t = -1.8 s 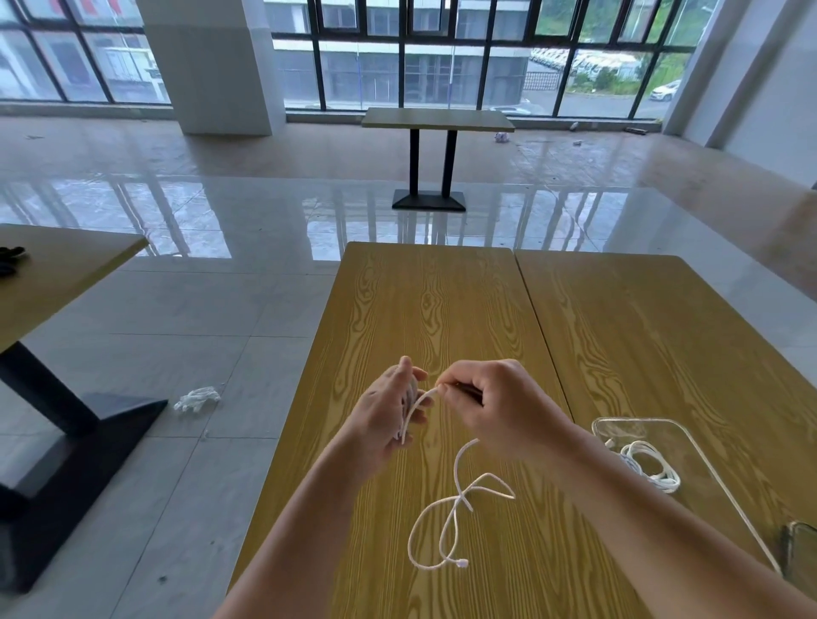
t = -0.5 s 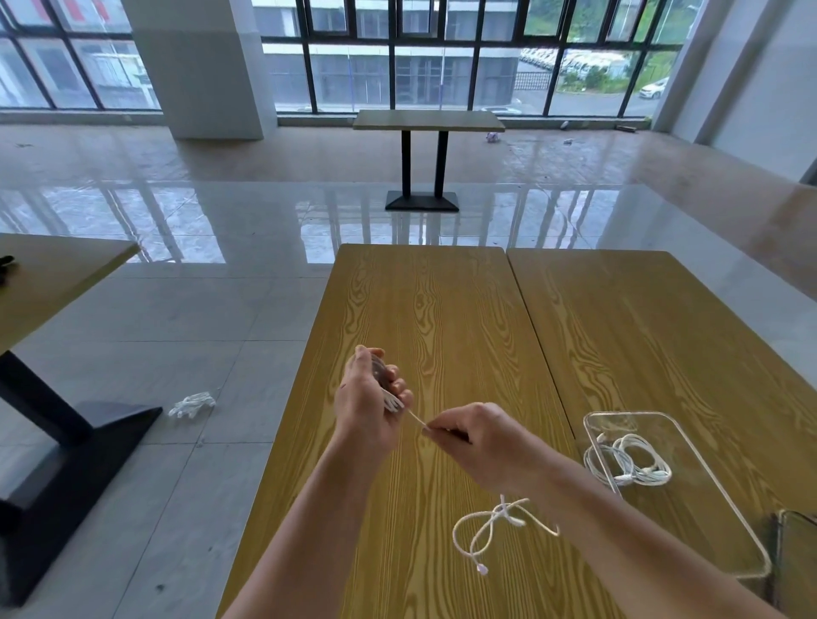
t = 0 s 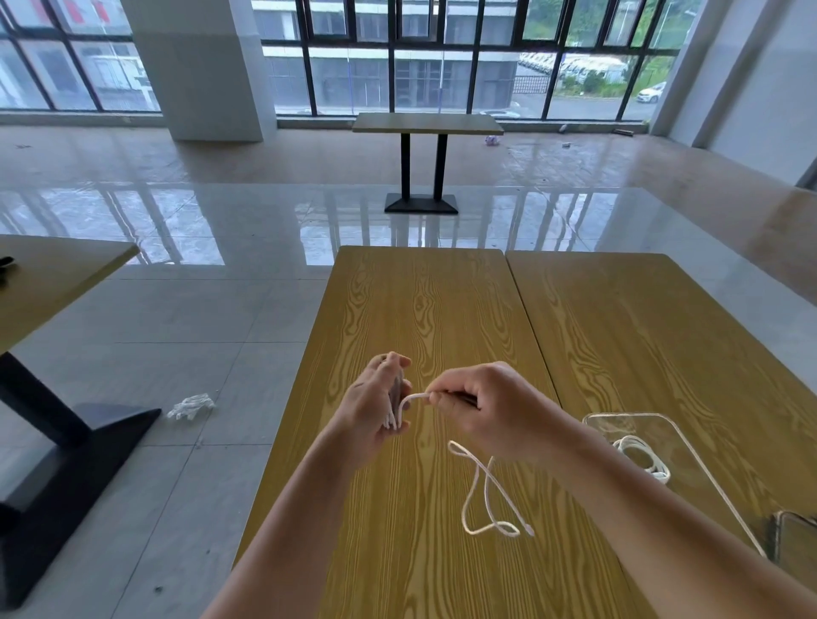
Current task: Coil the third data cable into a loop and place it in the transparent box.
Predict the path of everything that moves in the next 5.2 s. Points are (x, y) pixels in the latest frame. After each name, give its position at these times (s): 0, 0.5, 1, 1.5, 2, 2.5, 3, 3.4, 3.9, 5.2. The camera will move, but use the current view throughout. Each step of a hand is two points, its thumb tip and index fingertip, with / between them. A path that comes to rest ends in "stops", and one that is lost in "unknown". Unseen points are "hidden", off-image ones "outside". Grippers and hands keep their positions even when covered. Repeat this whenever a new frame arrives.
white data cable: (397, 403) (424, 424) (417, 380) (394, 404) (439, 416) (405, 402) (411, 387) (397, 377) (441, 433) (415, 403)
left hand: (394, 356)/(416, 366) (450, 382)/(455, 405) (400, 340)/(428, 346) (375, 342)/(392, 359) (452, 358)/(471, 407) (412, 359)/(428, 376) (398, 349)/(415, 356) (403, 352)/(411, 369) (475, 399)/(477, 412) (409, 350)/(421, 370)
right hand: (434, 393)/(426, 410) (447, 377)/(448, 387) (455, 399)/(464, 425) (428, 424)/(445, 457) (450, 370)/(440, 375) (481, 365)/(470, 368) (442, 417)/(457, 448) (443, 406)/(435, 422) (453, 396)/(469, 401) (446, 396)/(438, 412)

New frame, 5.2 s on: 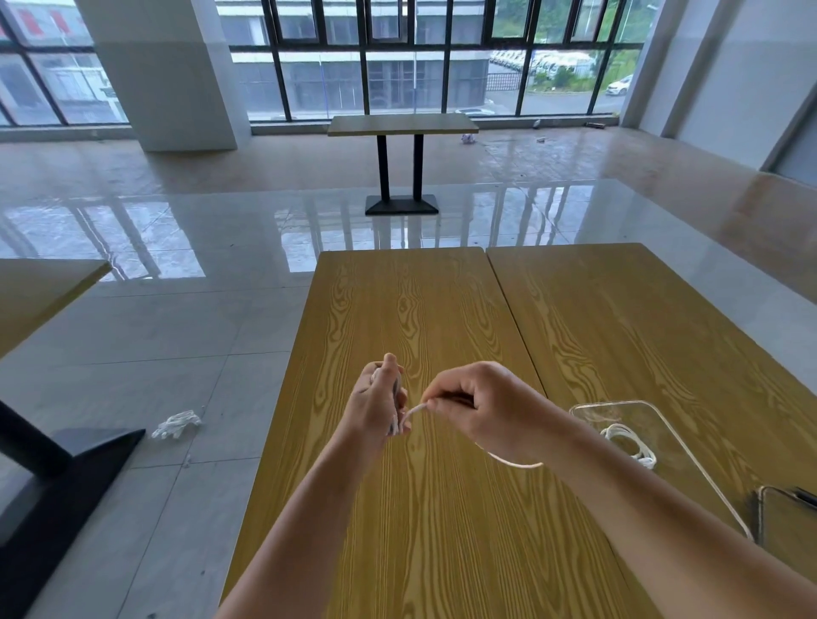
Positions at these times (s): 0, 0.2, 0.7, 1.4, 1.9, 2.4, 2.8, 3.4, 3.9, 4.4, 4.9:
white data cable: (398, 408) (420, 409) (404, 415) (383, 396) (409, 413) (409, 450) (397, 424) (404, 403) (414, 399) (417, 401) (424, 399)
left hand: (390, 355)/(404, 374) (416, 355)/(440, 393) (431, 392)/(433, 396) (380, 360)/(390, 361) (411, 361)/(433, 382) (454, 437)/(462, 425) (417, 394)/(428, 397) (400, 369)/(429, 361) (405, 361)/(440, 352) (407, 360)/(439, 353) (417, 364)/(445, 367)
right hand: (429, 400)/(422, 417) (433, 382)/(430, 393) (461, 375)/(452, 381) (433, 434)/(432, 449) (430, 400)/(427, 414) (422, 415)/(431, 417) (471, 377)/(461, 383) (473, 401)/(470, 414) (461, 397)/(458, 395) (440, 401)/(444, 393) (433, 410)/(414, 409)

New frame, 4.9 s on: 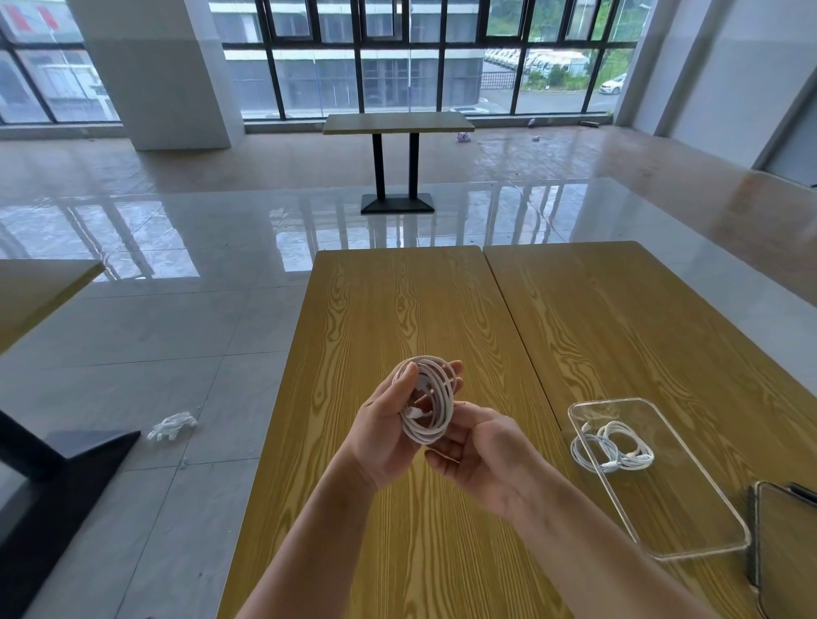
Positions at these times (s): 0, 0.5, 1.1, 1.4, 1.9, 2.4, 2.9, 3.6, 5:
white data cable: (426, 400) (420, 392) (400, 397) (433, 402) (481, 417) (501, 420) (568, 435) (614, 457) (626, 533)
left hand: (419, 364)/(447, 367) (413, 365)/(435, 366) (385, 365)/(404, 367) (421, 368)/(442, 372) (477, 381)/(499, 388) (499, 390)/(525, 401) (570, 422)/(565, 405) (627, 433)/(620, 424) (626, 487)/(643, 492)
right hand: (436, 410)/(416, 409) (420, 417)/(417, 394) (452, 423)/(452, 428) (506, 409)/(503, 401) (515, 422)/(494, 421) (540, 405)/(521, 403) (605, 406)/(586, 409) (653, 447)/(641, 446) (689, 514)/(676, 508)

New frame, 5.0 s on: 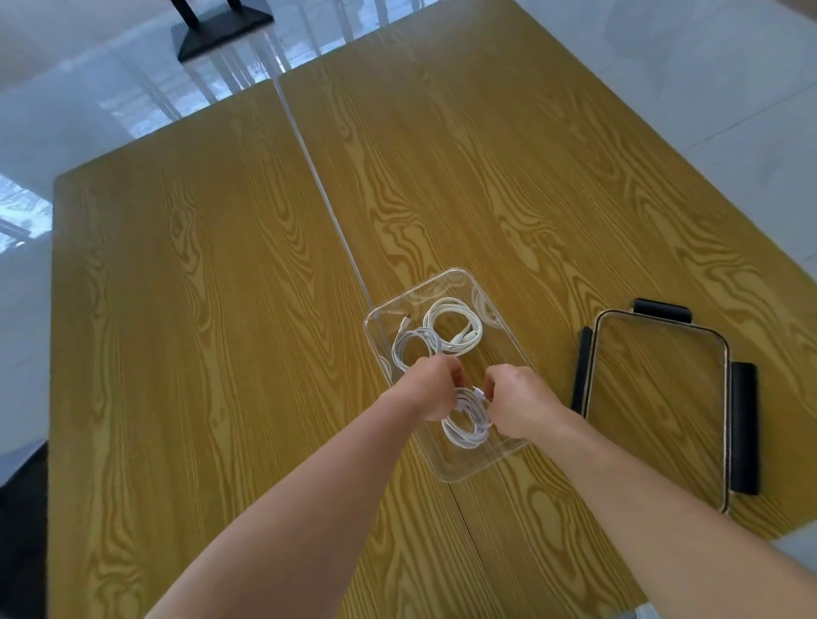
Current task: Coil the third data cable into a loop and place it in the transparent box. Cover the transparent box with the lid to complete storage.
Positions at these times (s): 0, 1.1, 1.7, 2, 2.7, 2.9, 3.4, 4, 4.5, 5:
clear lid with black latches: (657, 408) (657, 408) (657, 408) (657, 408) (657, 408) (657, 408) (656, 411) (671, 396) (656, 344) (577, 314)
left hand: (441, 390)/(460, 389) (423, 392)/(433, 401) (447, 356)/(449, 358) (471, 335)/(473, 338) (591, 327)/(585, 327) (598, 334)/(586, 333) (600, 365)/(585, 358) (600, 350)/(596, 344) (583, 299)/(581, 295) (496, 285)/(496, 281)
right hand: (504, 401)/(491, 398) (488, 411)/(474, 412) (486, 403)/(476, 420) (530, 361)/(516, 357) (710, 352)/(693, 347) (761, 350)/(741, 352) (754, 402)/(764, 393) (764, 390)/(764, 397) (750, 330)/(756, 338) (664, 293)/(670, 275)

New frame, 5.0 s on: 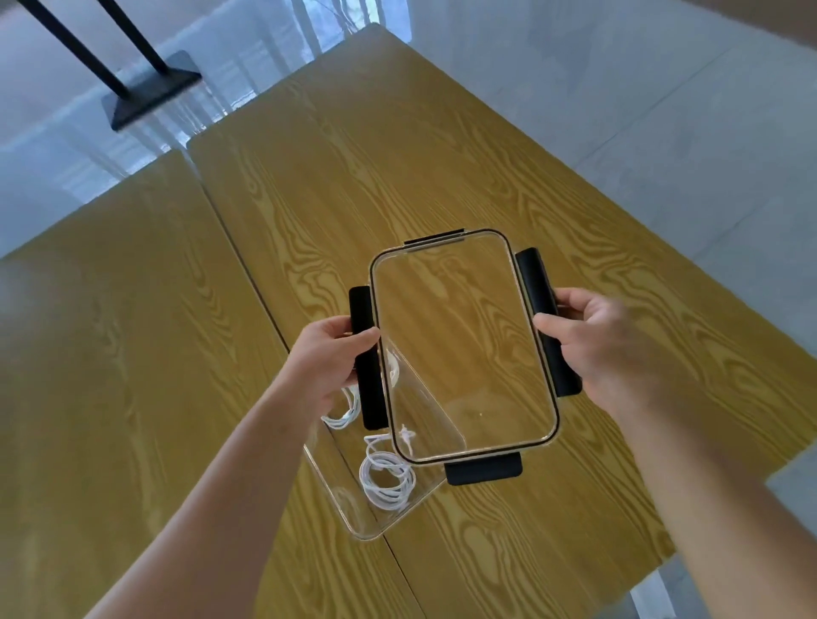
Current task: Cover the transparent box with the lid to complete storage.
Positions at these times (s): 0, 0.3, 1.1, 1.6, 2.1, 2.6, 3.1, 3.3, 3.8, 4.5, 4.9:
clear lid with black latches: (462, 347) (400, 375) (364, 417) stops
left hand: (377, 333)/(380, 328) (314, 374)/(317, 369) (284, 436)/(289, 431) (289, 438)/(293, 432) (292, 440)/(287, 433) (302, 438)/(285, 432) (305, 439)/(290, 435) (296, 434)/(285, 433) (295, 434)/(281, 425) (303, 334)/(312, 337) (309, 338)/(311, 325)
right hand: (533, 315)/(534, 298) (461, 336)/(457, 320) (406, 365)/(402, 347) (409, 361)/(405, 342) (412, 360)/(413, 337) (411, 375)/(416, 357) (410, 376)/(412, 363) (410, 368)/(413, 361) (414, 365)/(416, 355) (437, 485)/(448, 478) (425, 506)/(431, 495)

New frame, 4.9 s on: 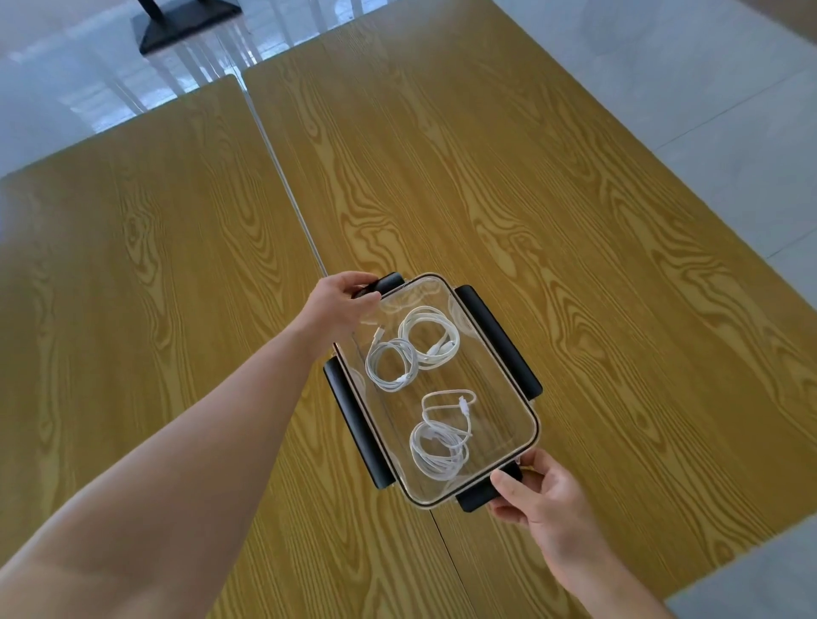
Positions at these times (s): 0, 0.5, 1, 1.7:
left hand: (380, 293)/(381, 280) (376, 293)/(380, 294) (367, 317)/(355, 299) (369, 401)/(344, 379)
right hand: (493, 481)/(498, 471) (492, 478)/(487, 497) (524, 452)/(525, 483) (501, 375)/(501, 349)

